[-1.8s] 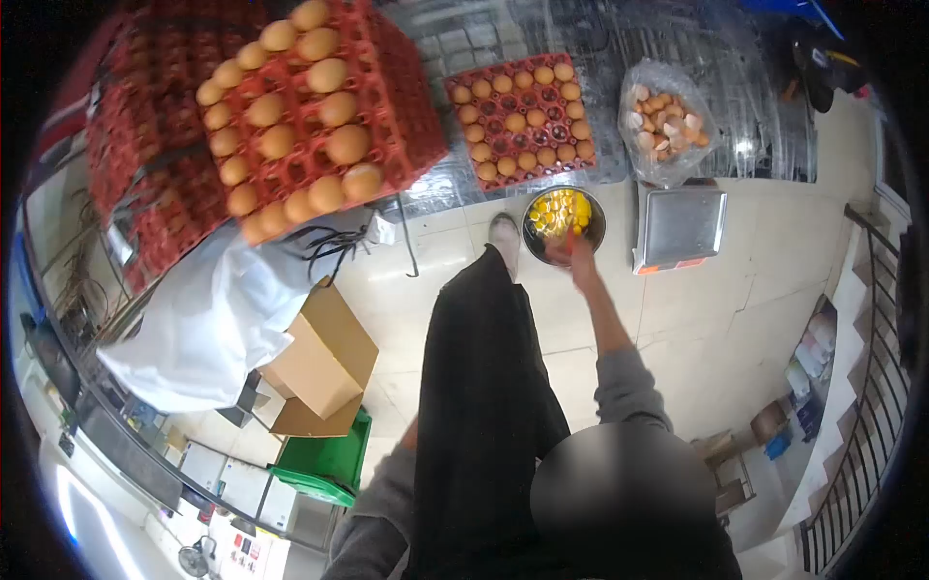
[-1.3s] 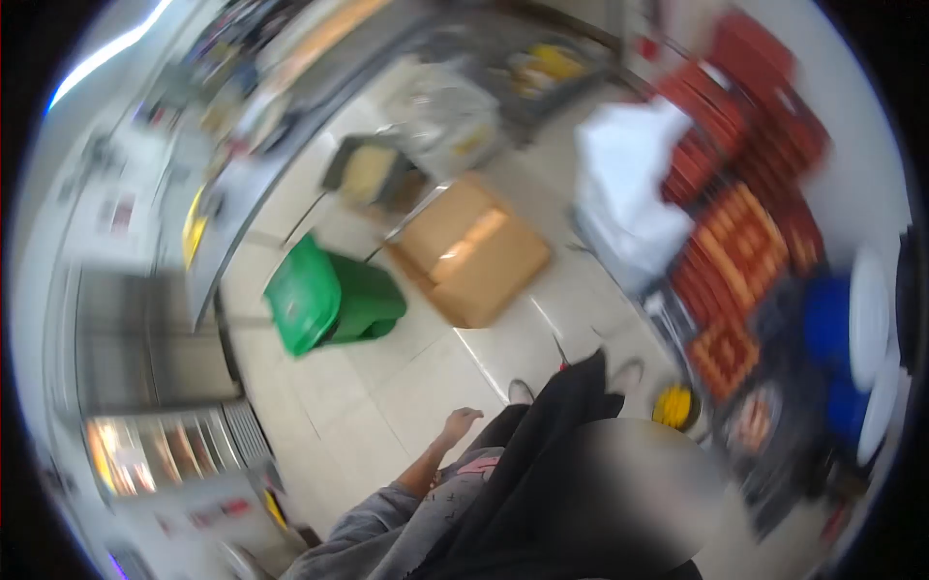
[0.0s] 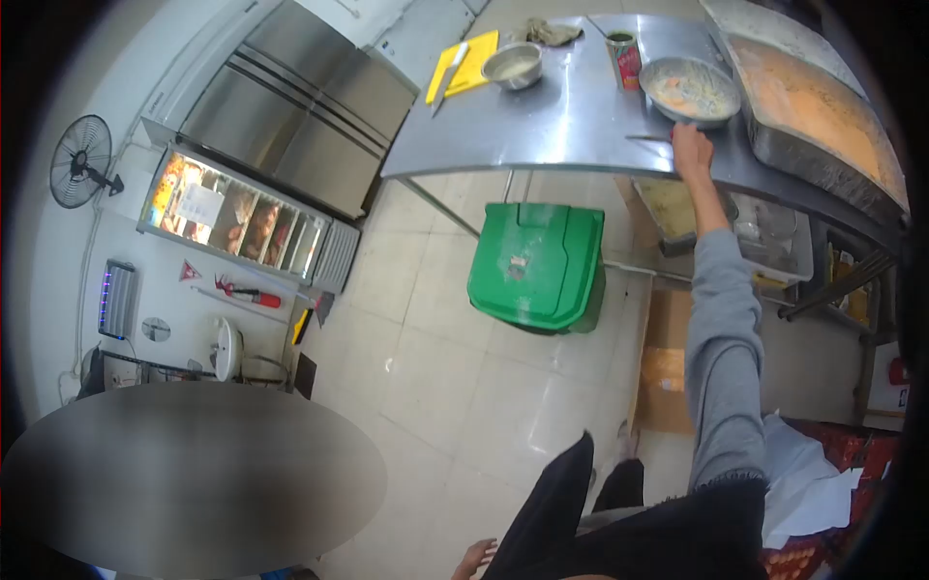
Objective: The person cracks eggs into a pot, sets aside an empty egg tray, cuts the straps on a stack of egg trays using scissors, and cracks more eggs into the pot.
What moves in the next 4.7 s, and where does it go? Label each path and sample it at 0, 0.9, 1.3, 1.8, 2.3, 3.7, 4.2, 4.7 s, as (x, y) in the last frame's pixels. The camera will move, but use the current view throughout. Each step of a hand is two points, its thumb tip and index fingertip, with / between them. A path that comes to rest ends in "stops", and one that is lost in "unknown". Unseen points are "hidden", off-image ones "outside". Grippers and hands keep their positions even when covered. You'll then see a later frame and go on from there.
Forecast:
red-handled scissors: (665, 139) (675, 170) hidden hidden hidden hidden hidden hidden
left hand: (488, 540)/(495, 540) (514, 514)/(507, 503) (512, 551)/(511, 540) outside outside outside outside outside
right hand: (678, 131)/(680, 138) (589, 557)/(603, 555) outside outside outside outside outside outside

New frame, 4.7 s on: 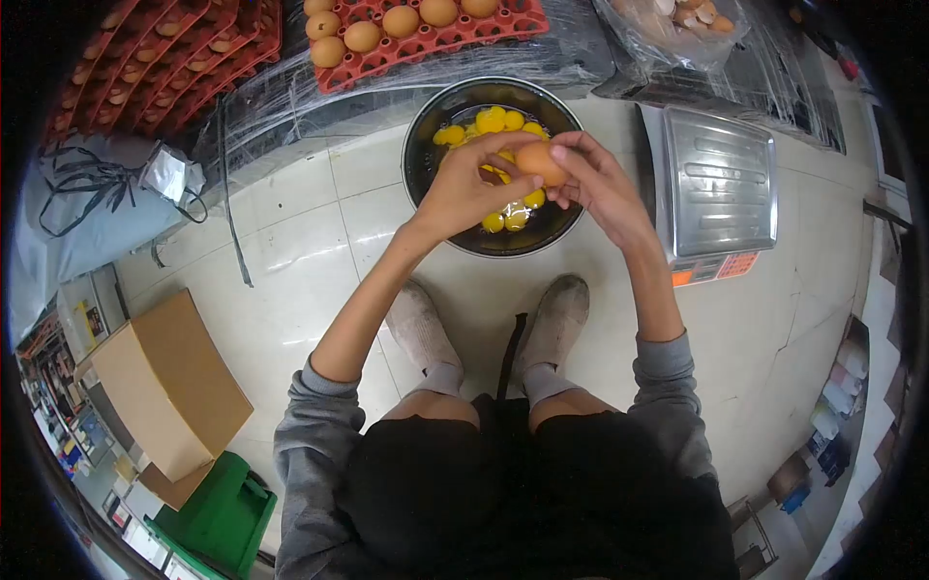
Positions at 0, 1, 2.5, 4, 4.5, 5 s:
brown egg: (540, 161) (508, 153) (500, 146) (504, 147) (509, 142) (512, 140)
left hand: (539, 187)/(537, 136) (507, 164)/(501, 135) (495, 151)/(493, 129) (501, 158)/(498, 133) (478, 155)/(488, 129) (515, 152)/(511, 112)
right hand: (558, 150)/(549, 145) (517, 167)/(517, 139) (502, 155)/(508, 135) (502, 159)/(512, 134) (527, 151)/(518, 126) (533, 149)/(522, 132)

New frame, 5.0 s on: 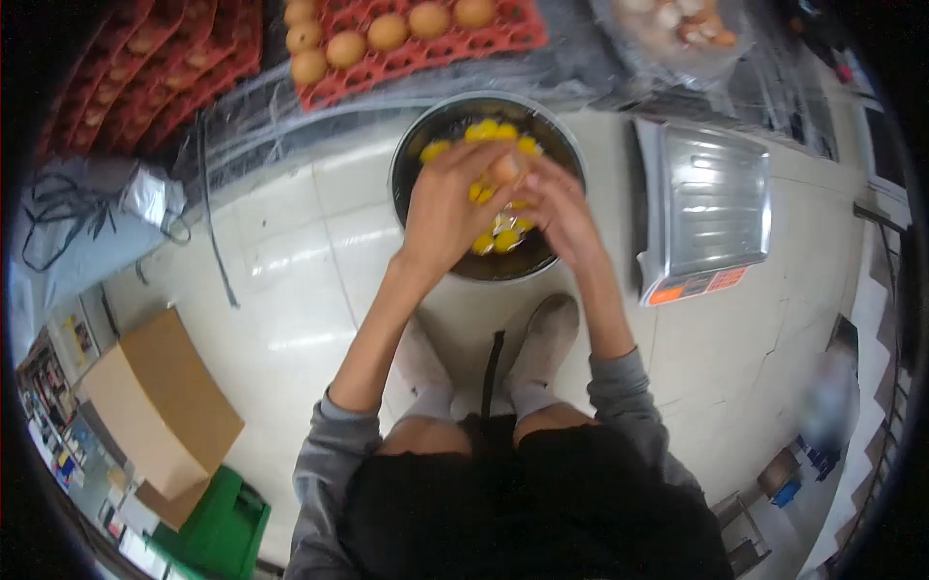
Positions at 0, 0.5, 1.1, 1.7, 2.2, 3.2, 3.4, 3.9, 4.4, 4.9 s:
brown egg: (507, 168) (707, 30) hidden hidden hidden hidden hidden hidden hidden hidden
brown egg: (473, 9) (473, 9) (467, 10) (625, 78) (599, 150) (519, 195) (507, 197) (503, 197) (502, 190) (517, 172)
left hand: (510, 182)/(507, 139) (498, 184)/(490, 151) (453, 222)/(449, 206) (485, 239)/(486, 222) (485, 240)/(486, 224) (513, 215)/(520, 169) (500, 219)/(503, 175) (502, 219)/(501, 178) (497, 210)/(498, 168) (486, 185)/(483, 141)
right hand: (528, 176)/(516, 156) (720, 48)/(706, 32) (471, 29)/outside (612, 79)/(636, 67) (590, 162)/(603, 128) (532, 191)/(527, 175) (516, 210)/(517, 179) (506, 217)/(510, 179) (504, 211)/(509, 171) (525, 196)/(532, 157)

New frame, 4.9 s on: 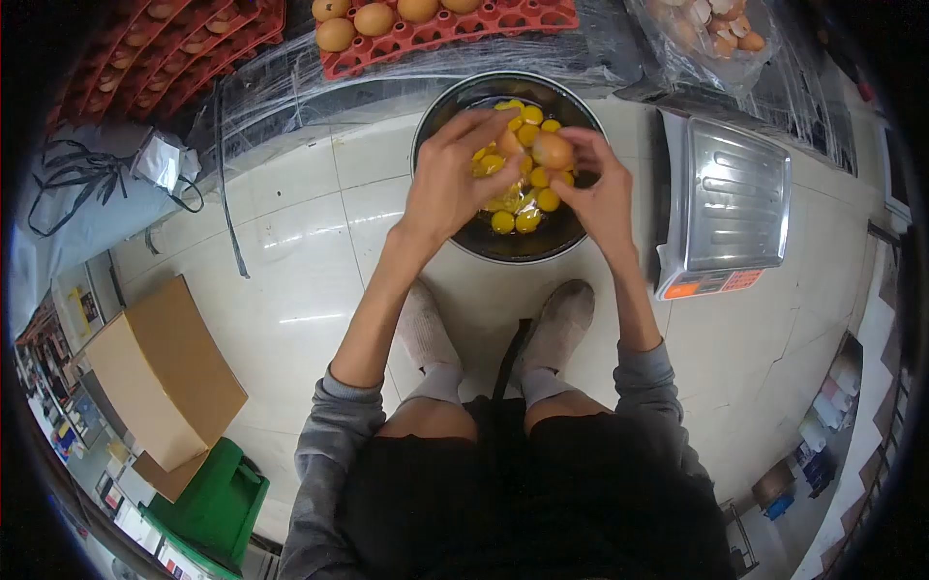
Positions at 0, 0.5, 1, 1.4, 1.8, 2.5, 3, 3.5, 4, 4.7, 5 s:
brown egg: (546, 151) (598, 118) hidden hidden hidden hidden hidden hidden hidden hidden hidden
brown egg: (460, 3) (460, 3) (460, 3) outside (656, 97) (618, 138) (629, 130) (527, 171) (527, 182) (521, 167) (520, 162)
left hand: (514, 161)/(513, 117) (564, 167)/(543, 80) (473, 178)/(467, 141) (467, 200)/(462, 164) (459, 184)/(457, 151) (489, 200)/(488, 169) (518, 186)/(519, 146) (528, 200)/(532, 149) (522, 204)/(527, 159) (514, 179)/(516, 144) (510, 173)/(514, 140)
right hand: (552, 176)/(561, 137) (614, 142)/(615, 102) outside (467, 16)/outside (640, 91)/(663, 81) (612, 147)/(618, 120) (627, 131)/(636, 118) (538, 185)/(538, 154) (531, 201)/(535, 167) (519, 182)/(529, 148) (518, 178)/(527, 143)

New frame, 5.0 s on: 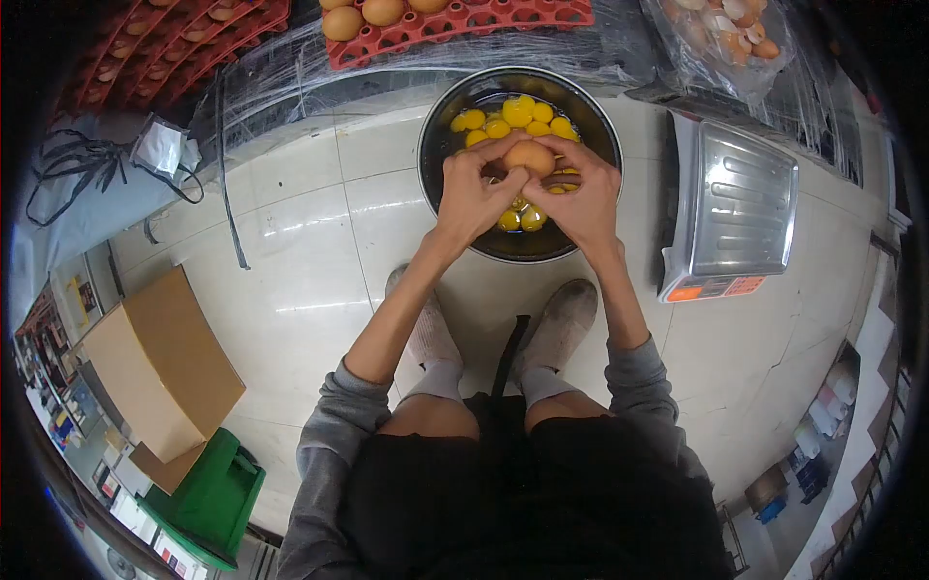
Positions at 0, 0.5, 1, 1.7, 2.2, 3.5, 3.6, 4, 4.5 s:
brown egg: (530, 159) (529, 158) (565, 144) (712, 46) hidden hidden hidden hidden hidden
brown egg: (427, 3) (427, 3) (427, 3) (427, 3) (427, 3) (622, 136) (624, 138) (648, 139) (545, 186)
left hand: (519, 171)/(524, 137) (510, 172)/(522, 134) (496, 160)/(509, 117) (546, 149)/(533, 88) (452, 163)/(448, 129) (412, 159)/(403, 130) (419, 160)/(411, 131) (514, 180)/(512, 136) (540, 213)/(545, 160)
right hand: (527, 176)/(538, 140) (538, 179)/(539, 141) (576, 165)/(576, 132) (712, 65)/(725, 50) (463, 7)/outside (615, 144)/(630, 122) (618, 144)/(634, 123) (646, 137)/(658, 116) (554, 205)/(556, 171)

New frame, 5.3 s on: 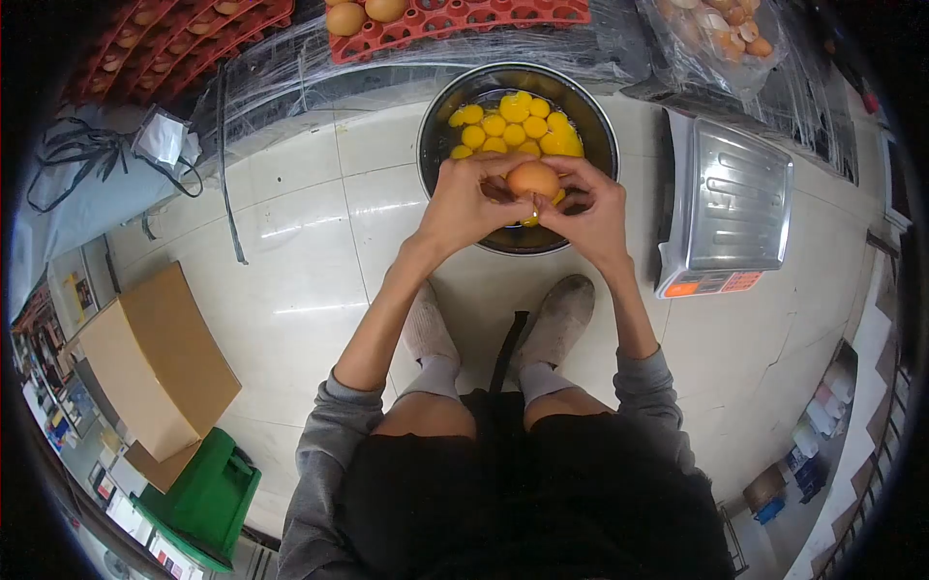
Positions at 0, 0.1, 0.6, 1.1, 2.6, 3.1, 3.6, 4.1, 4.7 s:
brown egg: (533, 181) (531, 179) (529, 170) (536, 154) hidden hidden hidden hidden hidden
brown egg: (386, 6) (386, 6) (386, 6) (386, 6) (386, 6) outside (628, 116) (624, 128) (598, 146)
left hand: (530, 203)/(533, 159) (529, 199)/(530, 156) (526, 189)/(526, 147) (511, 176)/(517, 131) (482, 189)/(475, 149) (463, 211)/(457, 173) (507, 219)/(506, 186) (484, 202)/(481, 170) (542, 193)/(541, 140)
right hand: (535, 202)/(545, 164) (534, 199)/(544, 160) (539, 188)/(543, 148) (557, 177)/(553, 138) outside outside (619, 120)/(636, 97) (618, 136)/(628, 111) (616, 138)/(603, 127)

